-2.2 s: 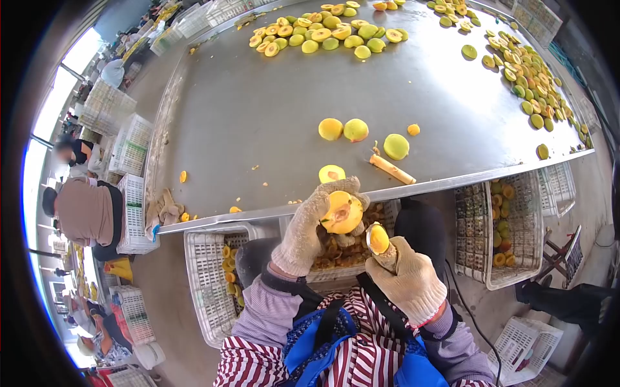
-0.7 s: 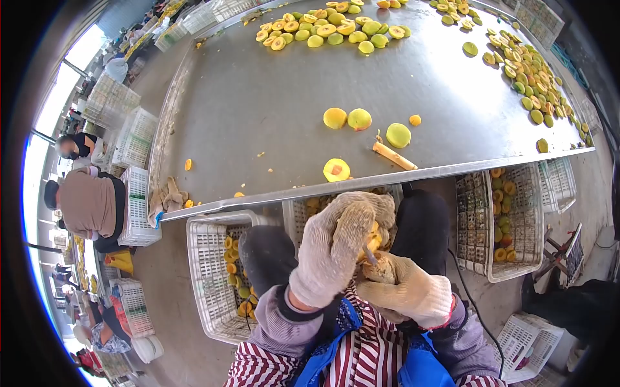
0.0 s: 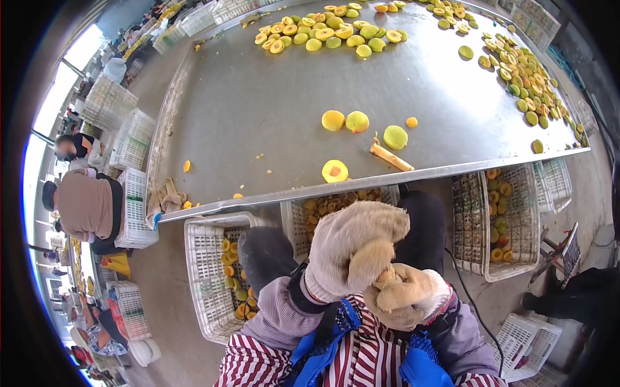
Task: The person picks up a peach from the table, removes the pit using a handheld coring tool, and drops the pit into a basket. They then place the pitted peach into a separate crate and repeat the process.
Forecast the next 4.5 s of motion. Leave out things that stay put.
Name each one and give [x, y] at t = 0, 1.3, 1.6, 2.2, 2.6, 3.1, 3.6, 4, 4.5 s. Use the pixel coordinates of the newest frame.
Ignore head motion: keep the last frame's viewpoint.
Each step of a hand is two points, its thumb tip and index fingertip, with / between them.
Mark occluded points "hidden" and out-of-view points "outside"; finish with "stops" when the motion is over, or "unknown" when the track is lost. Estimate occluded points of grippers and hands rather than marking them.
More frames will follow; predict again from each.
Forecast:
ring-blade coring tool with dark handle: [385, 277] [376, 240] [377, 231] [376, 245] [384, 246] [387, 250] [413, 224] [388, 233] [361, 253]
yellow peach half: [334, 171] [340, 164] [342, 178] [372, 227] [379, 232] [366, 249] [365, 232] [322, 241] [320, 232]
left hand: [393, 248]/[396, 224] [346, 166]/[332, 157] [330, 151]/[348, 149] [350, 210]/[378, 192] [377, 187]/[405, 197] [377, 196]/[398, 197] [372, 244]/[373, 211] [345, 246]/[348, 215] [287, 210]/[329, 194]
right hand: [375, 296]/[365, 299] [361, 261]/[366, 253] [362, 251]/[369, 243] [357, 269]/[365, 256] [365, 267]/[368, 261] [366, 263]/[370, 258] [390, 233]/[393, 234] [363, 246]/[367, 242] [344, 271]/[363, 259]

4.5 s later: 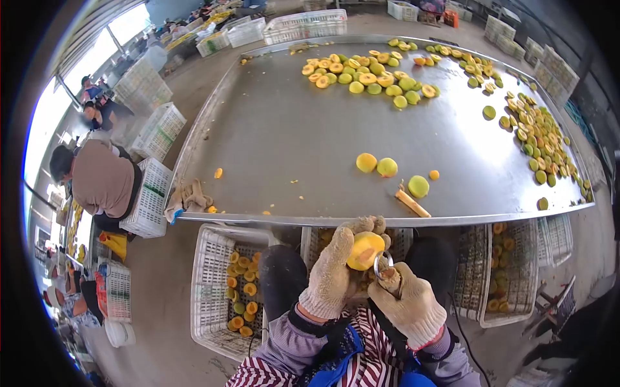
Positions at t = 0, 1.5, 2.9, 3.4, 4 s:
ring-blade coring tool with dark handle: [387, 275] [399, 281] [426, 305] [407, 309] [417, 317]
yellow peach half: [365, 251] [391, 260] [447, 291] [454, 309] [426, 286]
left hand: [340, 230]/[371, 223] [367, 229]/[399, 230] [461, 274]/[445, 272] [467, 296]/[459, 285] [423, 253]/[444, 266]
right hand: [372, 288]/[388, 281] [384, 291]/[403, 284] [417, 325]/[417, 336] [395, 330]/[396, 341] [410, 332]/[400, 337]

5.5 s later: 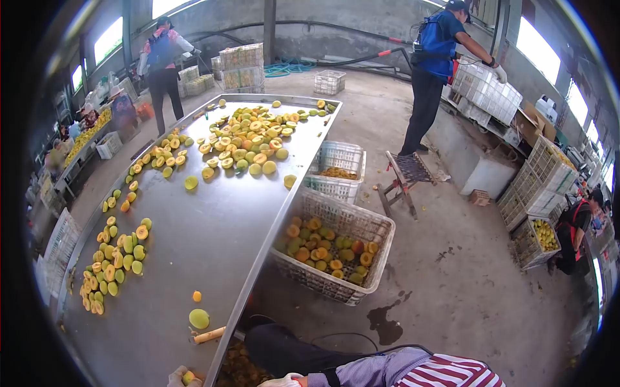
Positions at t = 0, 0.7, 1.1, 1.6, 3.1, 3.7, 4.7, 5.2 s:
yellow-green peach half with red blush: [188, 377] outside outside outside outside hidden hidden hidden
orange-yellow peach half: [165, 343] [165, 343] [165, 343] [165, 343] [165, 343] [188, 382] outside outside
left hand: [189, 373]/[182, 367] outside outside outside outside [172, 385]/[174, 377] outside outside

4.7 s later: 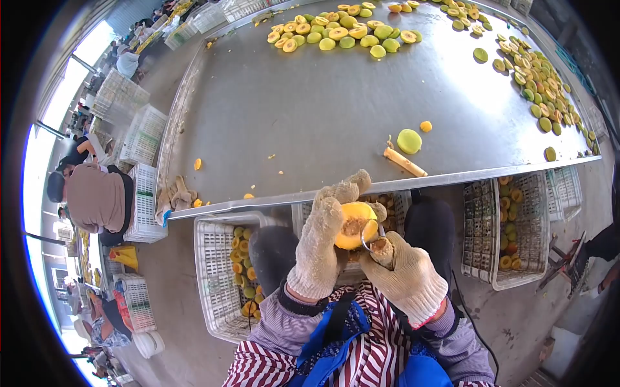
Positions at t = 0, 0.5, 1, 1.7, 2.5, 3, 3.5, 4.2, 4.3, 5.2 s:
ring-blade coring tool with dark handle: [379, 246] [376, 252] [382, 270] [398, 265] [434, 232] [401, 229] [402, 245] [403, 268] [406, 272] [373, 263]
orange-yellow peach half: [355, 224] [370, 233] [386, 250] [270, 211] hidden hidden hidden hidden hidden hidden
green peach half: [409, 141] [409, 141] [409, 141] [409, 141] [414, 140] [402, 201] [418, 222] hidden hidden [326, 204]
left hand: [330, 203]/[354, 182] [346, 220]/[358, 182] [387, 221]/[395, 216] [271, 195]/[268, 188] [428, 127]/[424, 127] [385, 170]/[409, 173] [418, 196]/[418, 191] [435, 226]/[429, 219] [436, 235]/[434, 221] [304, 178]/[322, 175]
right hand: [362, 260]/[380, 255] [363, 267]/[376, 258] [362, 290]/[367, 290] [390, 297]/[395, 298] [416, 245]/[423, 248] [393, 239]/[409, 231] [387, 259]/[392, 249] [393, 286]/[403, 296] [397, 290]/[400, 298] [373, 288]/[378, 279]

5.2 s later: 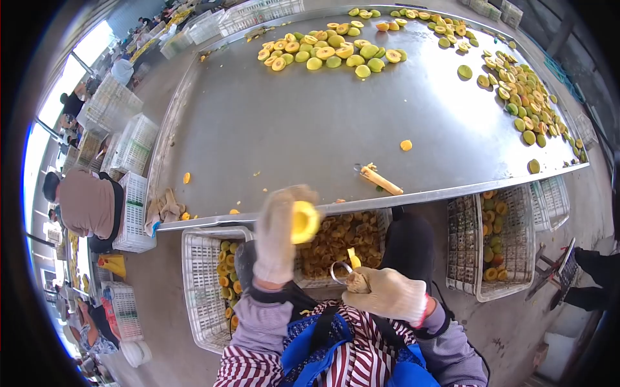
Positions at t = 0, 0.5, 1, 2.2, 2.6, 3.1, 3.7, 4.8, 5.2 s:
ring-blade coring tool with dark handle: [351, 278] [424, 172] hidden [393, 173] [439, 183] stops
left hand: [282, 197]/[300, 194] [257, 206]/[244, 190] [288, 187]/[281, 182] [286, 186]/[283, 186] [294, 198]/[289, 193] [216, 195]/[211, 184] [188, 186]/[188, 181] [243, 205]/[243, 197] [204, 243]/[204, 230]
right hand: [348, 300]/[353, 292] [422, 173]/[431, 171] [400, 154]/[406, 141] [389, 148]/[386, 149] [403, 209]/[403, 202] [381, 213]/[387, 195] [383, 210]/[388, 192] [378, 207]/[391, 193] [385, 204]/[395, 190]

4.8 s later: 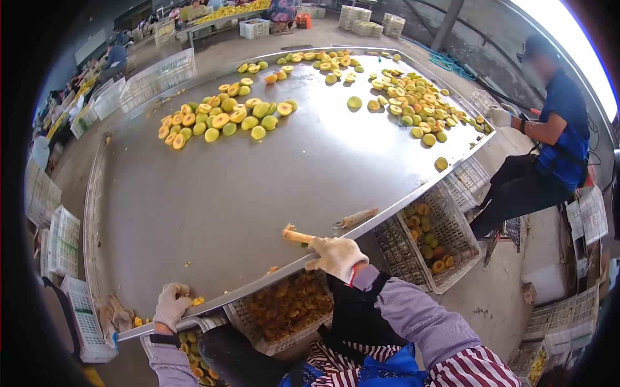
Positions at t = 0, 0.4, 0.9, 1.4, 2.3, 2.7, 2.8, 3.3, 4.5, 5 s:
coring tool with light wooden handle: [300, 237] [300, 237] [300, 237] [300, 237] [300, 237] [300, 237] [300, 237] [307, 239] [214, 264] [216, 263]
left hand: [188, 299]/[184, 291] [170, 346]/[164, 334] [211, 356]/[200, 344] [227, 381]/[230, 373] [216, 362]/[218, 359] [238, 289]/[223, 266] [273, 272]/[257, 252] [301, 241]/[300, 224] [220, 276]/[208, 269] [218, 275]/[206, 270]
right hand: [310, 264]/[316, 247] [315, 259]/[319, 243] [388, 303]/[382, 296] [385, 329]/[377, 320] [380, 307]/[379, 304] [421, 221]/[415, 220] [412, 218]/[408, 215] [357, 215]/[356, 214] [366, 207]/[370, 209] [361, 211]/[366, 213]

